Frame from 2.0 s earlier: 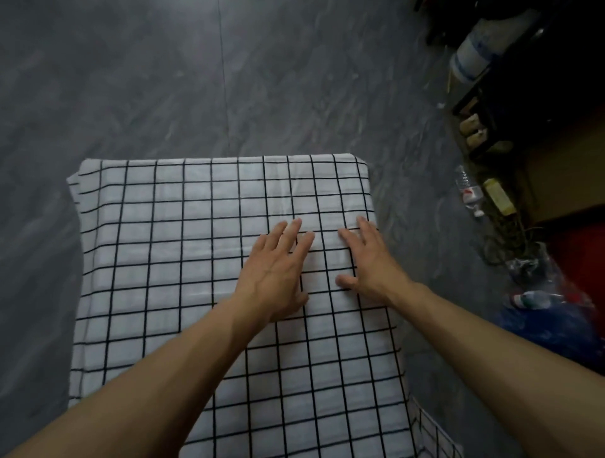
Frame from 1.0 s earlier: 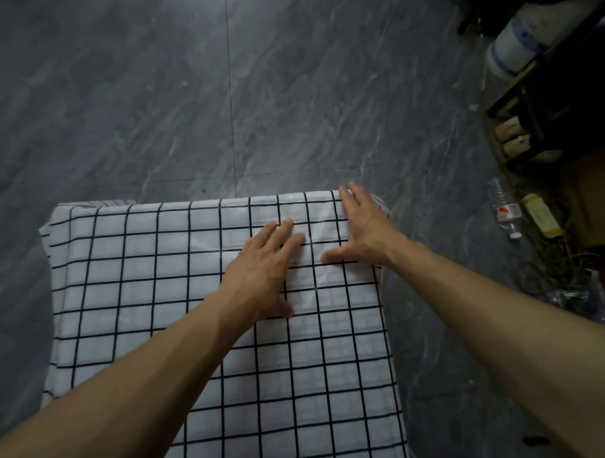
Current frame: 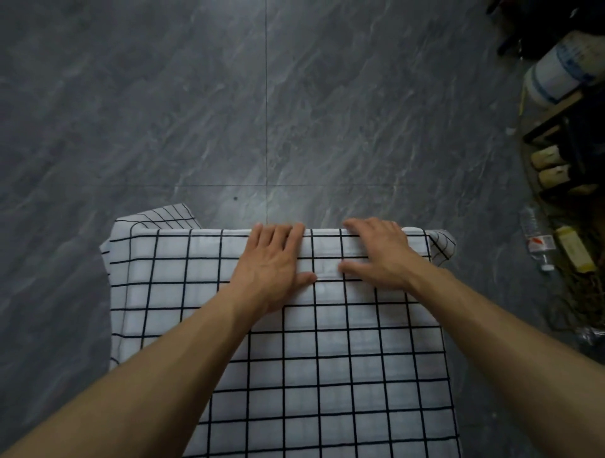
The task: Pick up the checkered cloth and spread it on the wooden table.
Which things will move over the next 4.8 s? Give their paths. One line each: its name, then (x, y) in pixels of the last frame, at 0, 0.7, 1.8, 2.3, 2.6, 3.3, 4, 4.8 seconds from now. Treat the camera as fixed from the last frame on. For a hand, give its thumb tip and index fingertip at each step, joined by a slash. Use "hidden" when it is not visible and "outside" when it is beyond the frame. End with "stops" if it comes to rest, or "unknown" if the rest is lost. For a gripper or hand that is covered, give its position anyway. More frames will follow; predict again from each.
white checkered cloth: (284, 359) (277, 360) (259, 347) (260, 345) (257, 346) (253, 343) (262, 345) (285, 401)
left hand: (319, 270)/(302, 217) (226, 260)/(207, 230) (94, 247)/(99, 229) (98, 251)/(90, 243) (86, 238)/(77, 232) (86, 227)/(87, 217) (176, 232)/(164, 209) (175, 315)/(144, 279)
right hand: (336, 258)/(343, 216) (306, 242)/(310, 231) (225, 237)/(232, 233) (225, 237)/(231, 236) (226, 236)/(232, 234) (227, 235)/(233, 234) (227, 235)/(233, 233) (194, 343)/(197, 295)

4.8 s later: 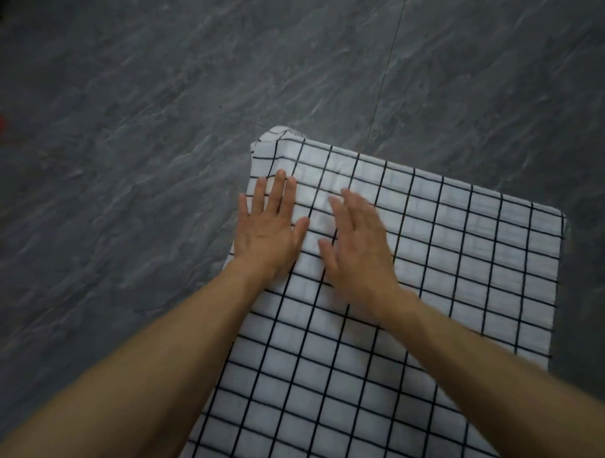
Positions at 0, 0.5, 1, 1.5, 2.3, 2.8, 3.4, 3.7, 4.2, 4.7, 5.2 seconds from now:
white checkered cloth: (388, 316) (386, 320) (381, 336) (373, 342) (370, 354) (364, 345) (366, 345) (364, 345) (373, 392) stops
left hand: (302, 216)/(287, 177) (270, 305)/(248, 266) (250, 359)/(229, 312) (230, 400)/(223, 355) outside outside outside outside outside unknown
right hand: (323, 239)/(335, 199) (305, 284)/(312, 246) (294, 315)/(308, 270) outside/(316, 419) outside outside outside outside outside unknown

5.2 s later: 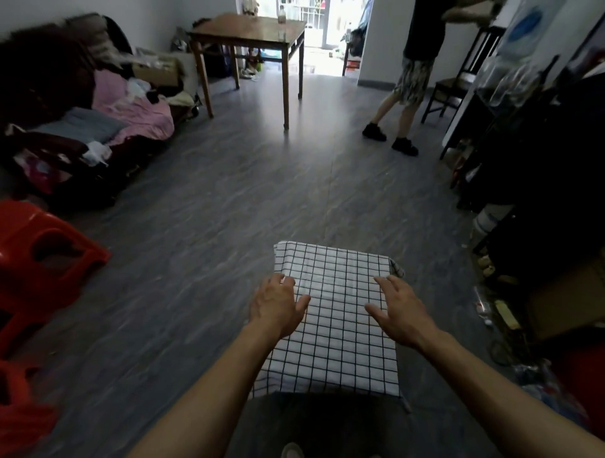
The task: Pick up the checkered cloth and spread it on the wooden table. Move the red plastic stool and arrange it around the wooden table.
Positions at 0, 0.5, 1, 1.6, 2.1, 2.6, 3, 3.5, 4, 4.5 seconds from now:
red plastic stool with floral seat: (21, 411) (21, 411) (21, 411) (21, 411) (21, 411) (21, 411) (21, 411) (21, 411) (21, 411) outside
left hand: (308, 292)/(292, 281) (309, 307)/(291, 297) (231, 436)/(201, 426) outside outside outside outside outside outside outside
right hand: (366, 302)/(377, 273) (373, 307)/(379, 272) (317, 391)/(309, 340) outside outside outside outside outside outside outside

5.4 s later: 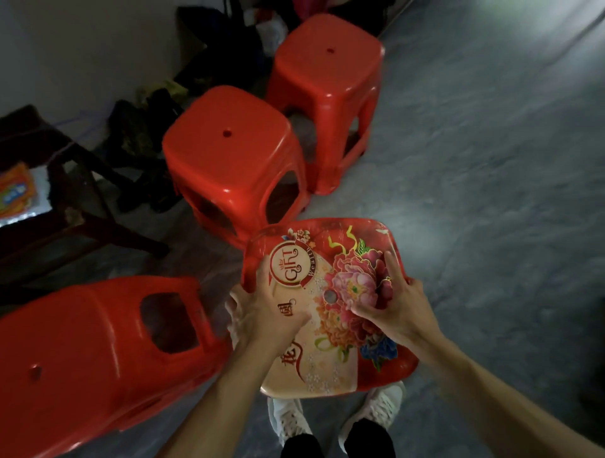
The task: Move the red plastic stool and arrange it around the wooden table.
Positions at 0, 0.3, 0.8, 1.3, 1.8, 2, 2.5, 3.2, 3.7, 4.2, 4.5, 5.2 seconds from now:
red plastic stool with floral seat: (329, 304) (417, 283) outside outside outside outside outside outside outside stops
left hand: (310, 311)/(262, 252) (439, 270)/(387, 196) outside outside outside outside outside outside outside outside outside outside
right hand: (346, 307)/(389, 251) (497, 285)/(553, 225) outside outside outside outside outside outside outside outside outside outside

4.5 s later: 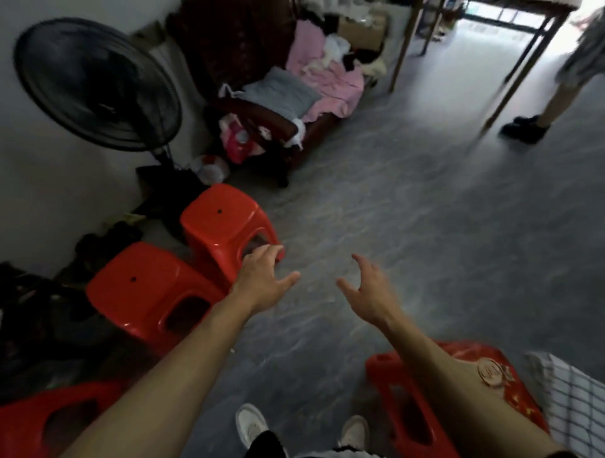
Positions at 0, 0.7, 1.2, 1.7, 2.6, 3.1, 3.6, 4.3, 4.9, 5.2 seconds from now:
plain red plastic stool: (149, 291) (149, 291) (149, 291) (149, 291) (148, 289) (120, 285) (105, 300) (182, 304) (334, 268) (396, 243)
left hand: (297, 274)/(279, 248) (131, 266)/(112, 250) (66, 275)/(47, 271) (88, 295)/(77, 290) (113, 301)/(95, 291) (74, 299)/(51, 286) (35, 322)/(9, 305) (101, 291)/(103, 261) (307, 229)/(306, 205) (388, 194)/(385, 174)
right hand: (337, 278)/(356, 253) (170, 235)/(185, 218) (122, 230)/(126, 208) (123, 263)/(131, 246) (136, 279)/(134, 256) (104, 272)/(107, 245) (87, 289)/(96, 249) (165, 302)/(201, 256) (352, 265)/(393, 238) (423, 239)/(473, 216)

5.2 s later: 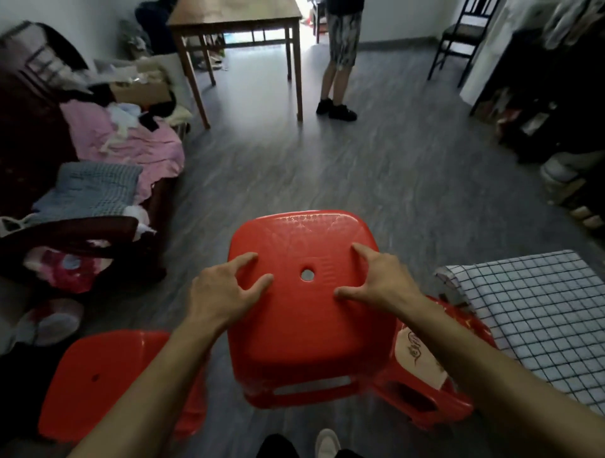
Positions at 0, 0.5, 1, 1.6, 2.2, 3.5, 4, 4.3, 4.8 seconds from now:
plain red plastic stool: (308, 295) (334, 210) (390, 167) (468, 145) (507, 145) (468, 217) stops
left hand: (273, 274)/(256, 251) (308, 173)/(302, 159) (382, 126)/(378, 117) (471, 103)/(472, 97) (521, 101)/(527, 102) (485, 192)/(497, 196) (506, 173)/(510, 180) (532, 154)/(538, 165) (516, 120)/(525, 139)
right hand: (331, 294)/(352, 241) (346, 194)/(379, 168) (406, 147)/(442, 138) (487, 126)/(527, 125) (525, 126)/(564, 135) (482, 206)/(496, 223) (502, 183)/(515, 199) (515, 151)/(529, 168) (500, 112)/(510, 134)

